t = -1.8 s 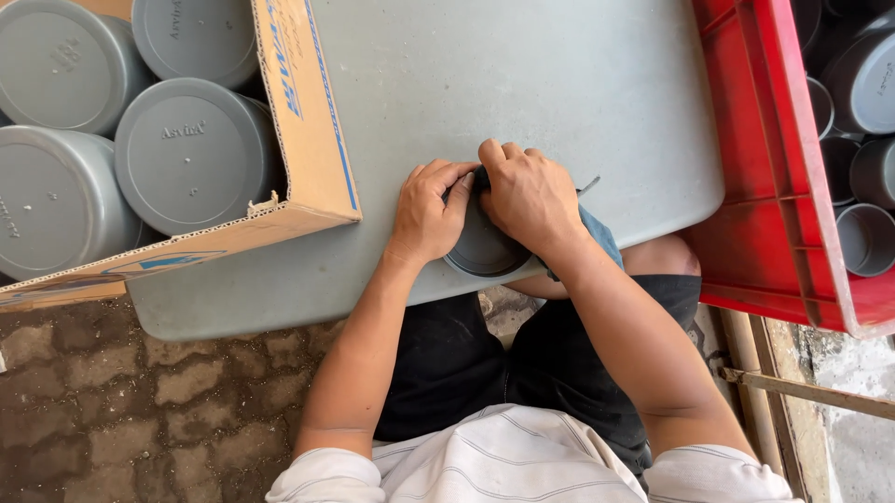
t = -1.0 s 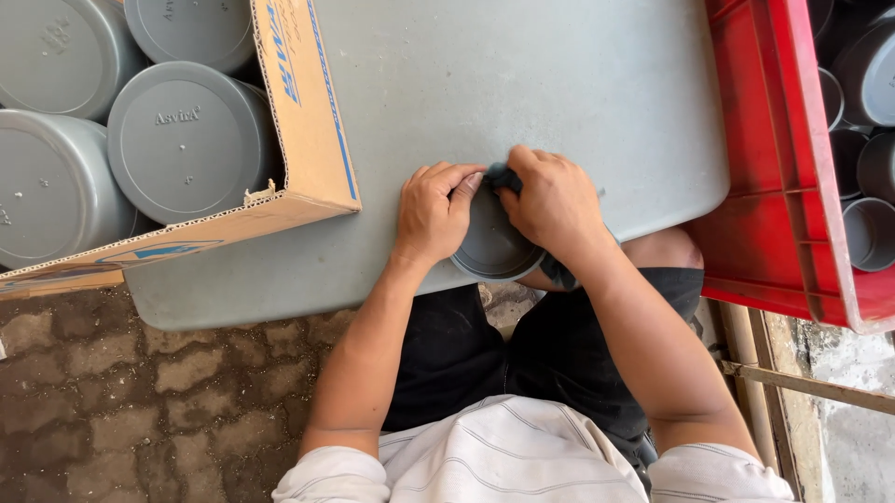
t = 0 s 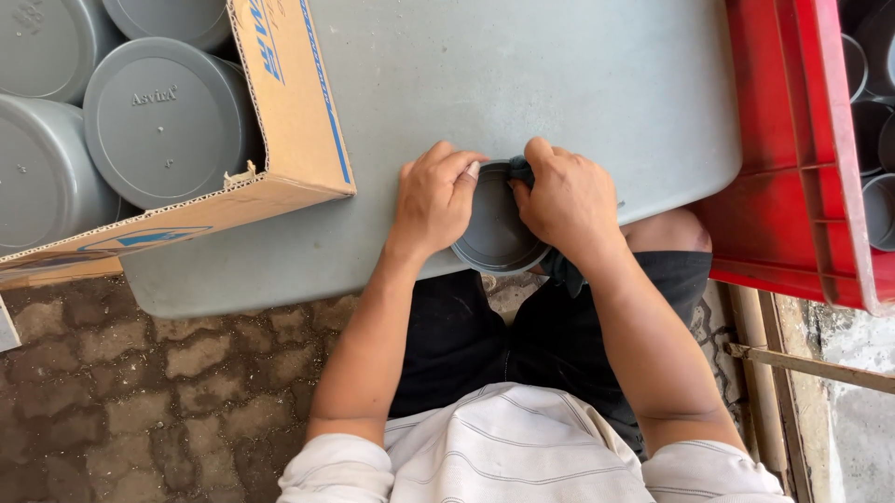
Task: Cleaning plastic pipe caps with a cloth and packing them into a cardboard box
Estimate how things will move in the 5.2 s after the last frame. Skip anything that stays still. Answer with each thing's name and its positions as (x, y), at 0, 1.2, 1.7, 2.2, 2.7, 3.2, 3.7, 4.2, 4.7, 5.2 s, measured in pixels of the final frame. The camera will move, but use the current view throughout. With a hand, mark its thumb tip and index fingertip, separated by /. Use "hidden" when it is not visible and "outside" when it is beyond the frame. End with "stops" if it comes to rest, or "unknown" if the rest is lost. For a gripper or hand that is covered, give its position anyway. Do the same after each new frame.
gray plastic pipe cap: (499, 219) (490, 210) (496, 213) (495, 208) (496, 185) (507, 191) (510, 192) (512, 196) stops
blue cleaning cloth: (548, 224) (535, 219) (541, 218) (533, 202) (524, 169) (521, 191) (530, 218) (571, 230) (535, 223) (578, 225)
left hand: (472, 163)/(487, 162) (459, 160)/(471, 153) (481, 157)/(492, 153) (485, 146)/(501, 144) (457, 163)/(467, 134) (463, 167)/(485, 147) (462, 167)/(486, 148) (466, 173)/(488, 150) (468, 174)/(490, 151) (472, 165)/(487, 138)
right hand: (522, 189)/(543, 179) (521, 192)/(539, 182) (516, 183)/(533, 173) (514, 178)/(533, 160) (498, 172)/(528, 141) (466, 230)/(501, 174) (468, 248)/(480, 196) (442, 271)/(475, 185) (462, 278)/(487, 212) (458, 281)/(467, 223)

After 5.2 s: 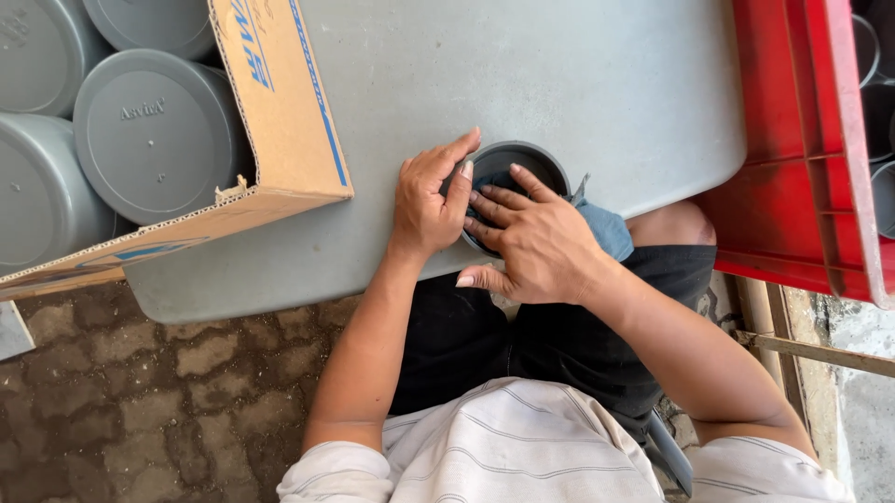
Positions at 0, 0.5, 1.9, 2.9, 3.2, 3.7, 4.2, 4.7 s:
gray plastic pipe cap: (513, 198) (513, 192) (496, 205) (493, 207) (495, 212) (496, 195) stops
blue cleaning cloth: (576, 224) (526, 221) (538, 222) (542, 226) (557, 238) (508, 215) (507, 205) (553, 224)
left hand: (467, 164)/(483, 136) (461, 169)/(476, 143) (462, 180)/(456, 166) (476, 175)/(472, 152) (468, 168)/(487, 152) (444, 166)/(457, 146) (468, 152)/(482, 141) (461, 156)/(479, 137)
right hand: (456, 282)/(464, 222) (432, 280)/(499, 208) (434, 285)/(479, 187) (449, 322)/(460, 217) (435, 299)/(462, 195) (417, 298)/(471, 203) (425, 268)/(483, 195) (421, 268)/(463, 179)

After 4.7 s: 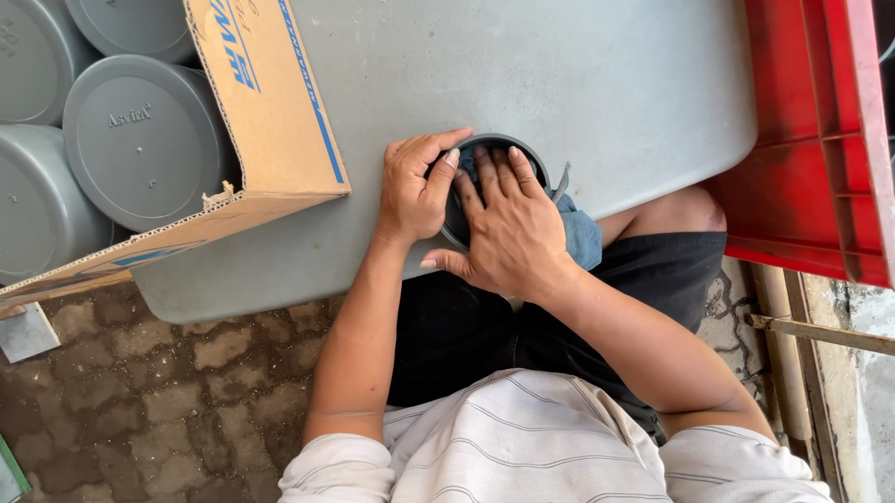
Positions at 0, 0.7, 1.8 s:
gray plastic pipe cap: (494, 193) (482, 212) (493, 193)
blue cleaning cloth: (552, 218) (493, 211) (501, 208)
left hand: (455, 152)/(473, 132) (468, 169)/(467, 128) (448, 157)/(467, 130)
right hand: (419, 267)/(459, 174) (453, 293)/(476, 228) (430, 279)/(486, 202)

